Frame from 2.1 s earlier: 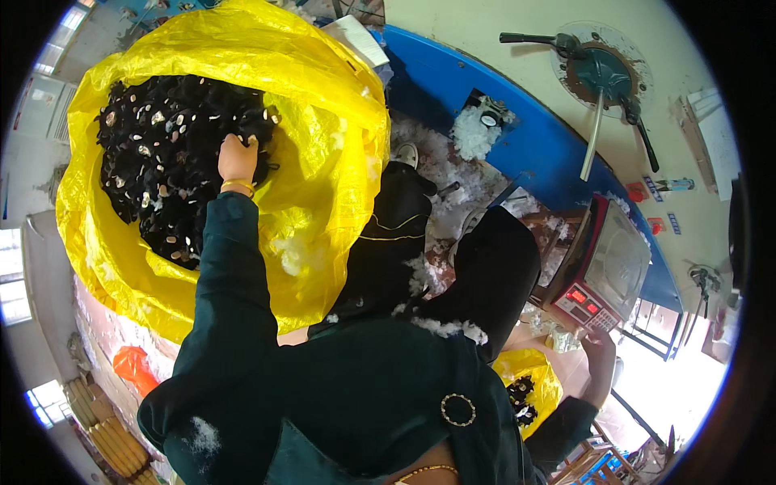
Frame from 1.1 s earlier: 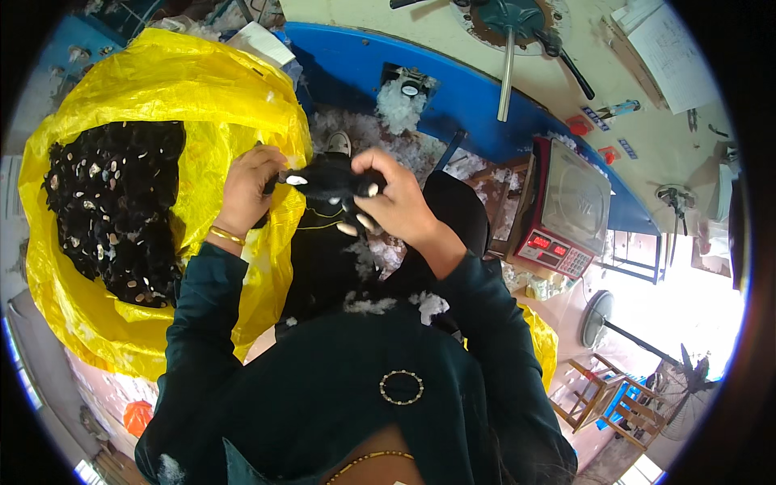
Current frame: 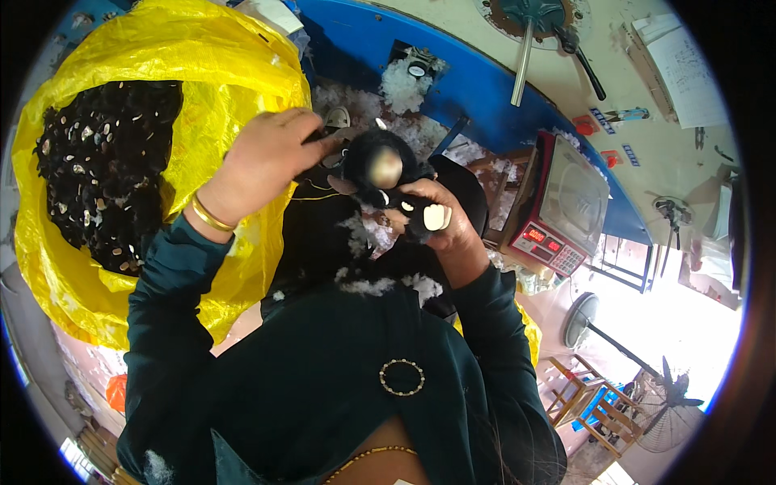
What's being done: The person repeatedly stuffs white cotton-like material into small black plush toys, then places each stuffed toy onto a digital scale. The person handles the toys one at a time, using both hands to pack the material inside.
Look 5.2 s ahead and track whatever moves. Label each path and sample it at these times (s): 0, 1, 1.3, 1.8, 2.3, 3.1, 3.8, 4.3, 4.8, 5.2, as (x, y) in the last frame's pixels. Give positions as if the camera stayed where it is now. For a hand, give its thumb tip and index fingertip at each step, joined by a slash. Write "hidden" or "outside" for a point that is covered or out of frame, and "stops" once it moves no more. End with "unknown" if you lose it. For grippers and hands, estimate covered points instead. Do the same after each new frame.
black plush toy: (386, 176) (456, 160) (426, 161) (418, 173) (496, 83) (485, 61) (475, 78) (492, 82) (489, 76) (477, 80)
black plush toy: (309, 152) (234, 189) (227, 140) stops
left hand: (305, 155)/(332, 140) (283, 154)/(266, 146) (327, 143)/(318, 121) (434, 138)/(438, 118) (495, 84)/(491, 101) (479, 65)/(483, 81) (509, 93)/(499, 92) (487, 111)/(487, 101) (487, 108)/(478, 91) (482, 94)/(482, 79)
right hand: (419, 195)/(402, 192) (452, 187)/(451, 174) (429, 175)/(441, 149) (425, 183)/(447, 176) (513, 52)/(527, 68) (519, 24)/(524, 34) (509, 48)/(520, 66) (517, 71)/(524, 88) (518, 57)/(530, 77) (515, 53)/(525, 79)

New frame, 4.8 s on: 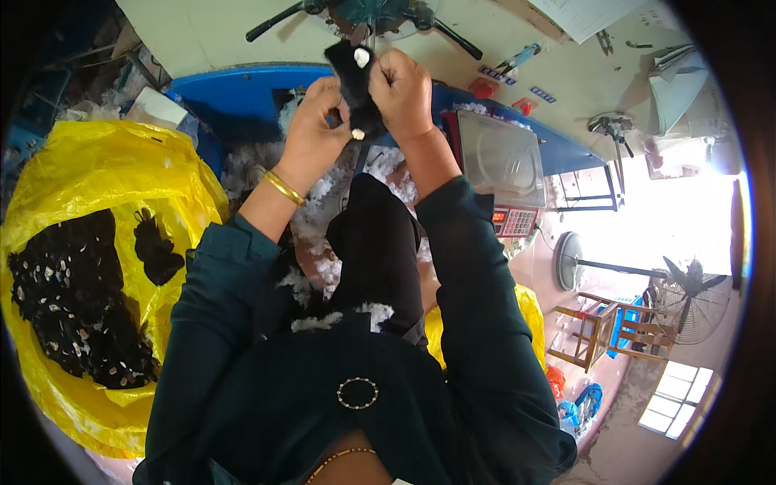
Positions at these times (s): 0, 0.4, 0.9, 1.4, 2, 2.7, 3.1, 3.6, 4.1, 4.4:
black plush toy: (358, 91) (346, 101) (381, 142) (405, 121) (363, 118) (488, 171) (503, 176) (442, 152) (352, 129) (351, 120)
black plush toy: (156, 250) (156, 250) (156, 250) (156, 250) (156, 250) (156, 250) (157, 242) (128, 250) (157, 221) (172, 210)
left hand: (359, 127)/(341, 117) (343, 120)/(340, 104) (359, 121)/(366, 117) (396, 106)/(396, 94) (352, 127)/(346, 103) (247, 181)/(254, 173) (162, 235)/(138, 226) (117, 249)/(114, 238) (141, 210)/(141, 201) (155, 198)/(151, 188)
right hand: (368, 63)/(386, 77) (362, 62)/(382, 82) (388, 98)/(399, 113) (392, 126)/(391, 84) (348, 141)/(374, 75) (497, 154)/(498, 168) (557, 195)/(545, 205) (440, 157)/(444, 148) (351, 125)/(357, 104) (354, 117)/(358, 96)

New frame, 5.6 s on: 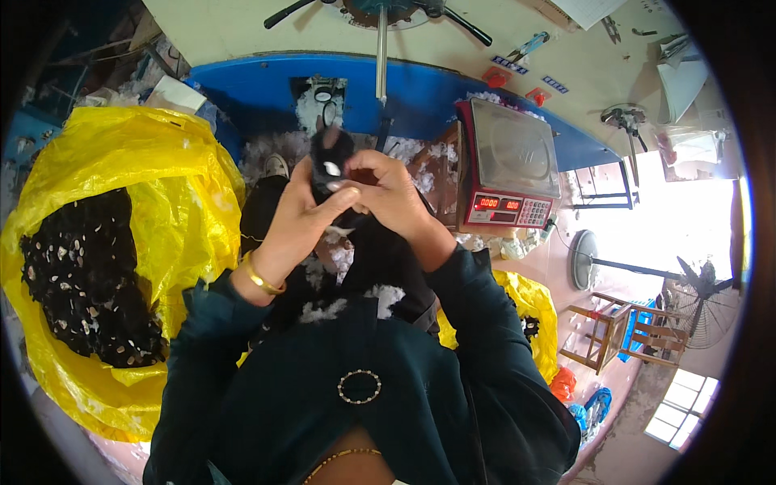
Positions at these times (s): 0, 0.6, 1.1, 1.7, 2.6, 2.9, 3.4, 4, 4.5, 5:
black plush toy: (335, 176) (343, 169) (370, 126) (367, 93) (356, 68) (363, 108) (371, 77) (360, 104) (393, 128) (417, 113)
left hand: (352, 191)/(336, 153) (330, 155)/(339, 132) (336, 108)/(357, 132) (377, 143)/(356, 121) (372, 68)/(365, 81) (347, 110)/(361, 112) (368, 109)/(362, 95) (337, 131)/(345, 98) (368, 122)/(363, 105) (399, 89)/(377, 91)
right hand: (335, 189)/(342, 182) (354, 170)/(361, 163) (371, 101)/(392, 111) (371, 59)/(398, 70) (368, 36)/(382, 46) (372, 69)/(394, 78) (375, 58)/(393, 70) (374, 78)/(400, 91) (401, 99)/(409, 104) (433, 94)/(415, 65)

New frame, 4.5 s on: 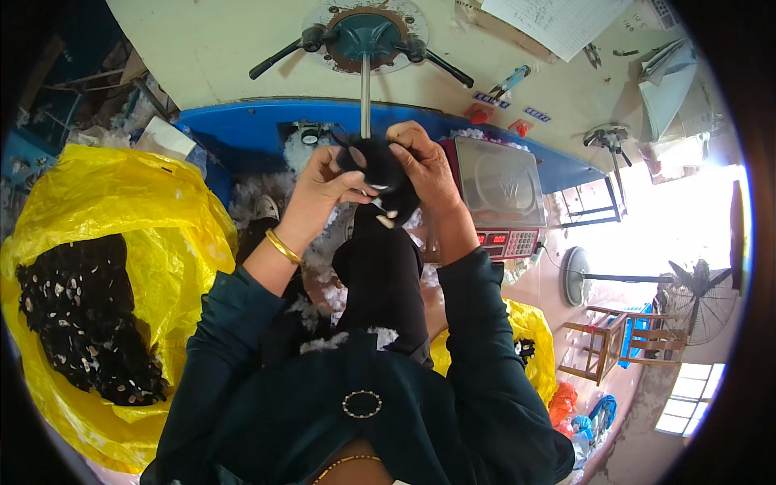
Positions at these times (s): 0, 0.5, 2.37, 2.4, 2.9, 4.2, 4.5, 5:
black plush toy: (381, 177) (403, 163) (492, 192) (493, 194) (449, 177) hidden hidden hidden
black plush toy: hidden hidden hidden hidden hidden (169, 259) (288, 238) (299, 218)
left hand: (356, 173)/(351, 155) (386, 143)/(364, 142) (295, 228)/(306, 229) (292, 230)/(303, 231) (290, 244)/(302, 244) (153, 276)/(158, 258) (257, 248)/(247, 217) (289, 217)/(297, 188)
right hand: (388, 148)/(396, 152) (419, 144)/(401, 112) (519, 182)/(517, 196) (525, 185)/(522, 199) (443, 180)/(451, 175) (317, 266)/(300, 230) (284, 239)/(295, 213) (312, 228)/(318, 214)

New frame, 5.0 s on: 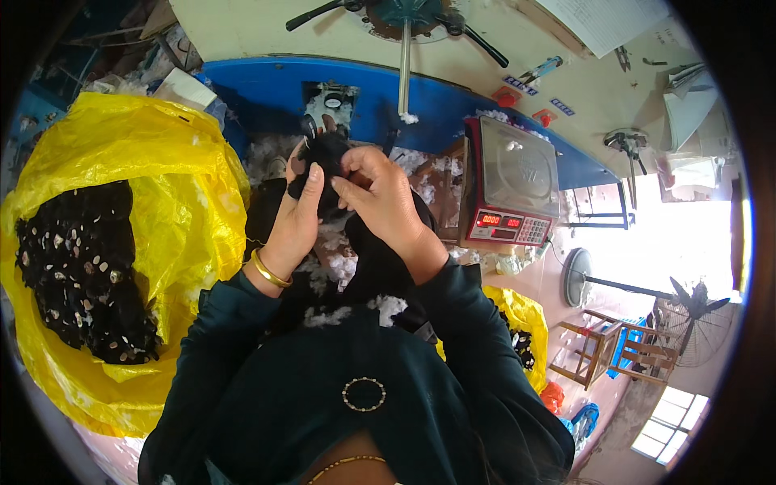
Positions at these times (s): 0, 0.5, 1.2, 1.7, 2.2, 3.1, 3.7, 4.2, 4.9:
black plush toy: (324, 170) (370, 178) (392, 91) (379, 78) (374, 79) (386, 99) (389, 132) (420, 141) (406, 111)
left hand: (316, 164)/(325, 139) (343, 132)/(368, 129) (398, 145)/(380, 121) (383, 97)/(384, 110) (398, 85)/(394, 85) (395, 136)/(383, 115) (364, 102)/(375, 98) (420, 137)/(389, 124) (403, 119)/(386, 103)
right hand: (335, 182)/(343, 169) (370, 178)/(397, 178) (398, 59)/(420, 69) (396, 39)/(411, 55) (386, 48)/(402, 60) (399, 83)/(414, 94) (406, 102)/(428, 115) (436, 107)/(422, 108) (410, 125)/(413, 76)

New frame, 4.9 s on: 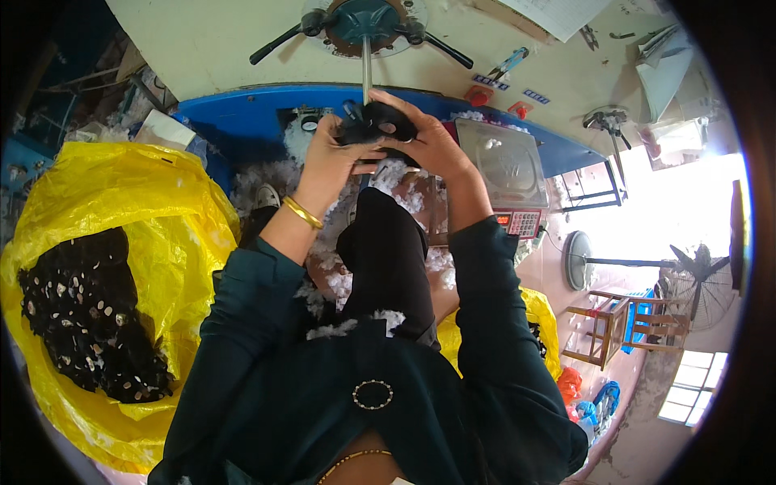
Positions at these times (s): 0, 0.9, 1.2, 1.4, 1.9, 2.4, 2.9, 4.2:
black plush toy: (377, 129) (497, 174) (497, 176) (497, 174) (470, 234) hidden hidden hidden
black plush toy: hidden hidden hidden hidden hidden (129, 303) (266, 210) (300, 224)
left hand: (373, 138)/(356, 124) (300, 198)/(309, 202) (275, 209)/(287, 212) (292, 211)/(301, 213) (226, 238)/(224, 236) (146, 312)/(130, 316) (285, 235)/(265, 221) (288, 198)/(287, 167)
right hand: (380, 143)/(376, 95) (511, 161)/(514, 168) (559, 186)/(555, 196) (522, 158)/(519, 166) (460, 241)/(455, 227) (469, 239)/(464, 219) (276, 221)/(279, 205) (305, 228)/(309, 212)

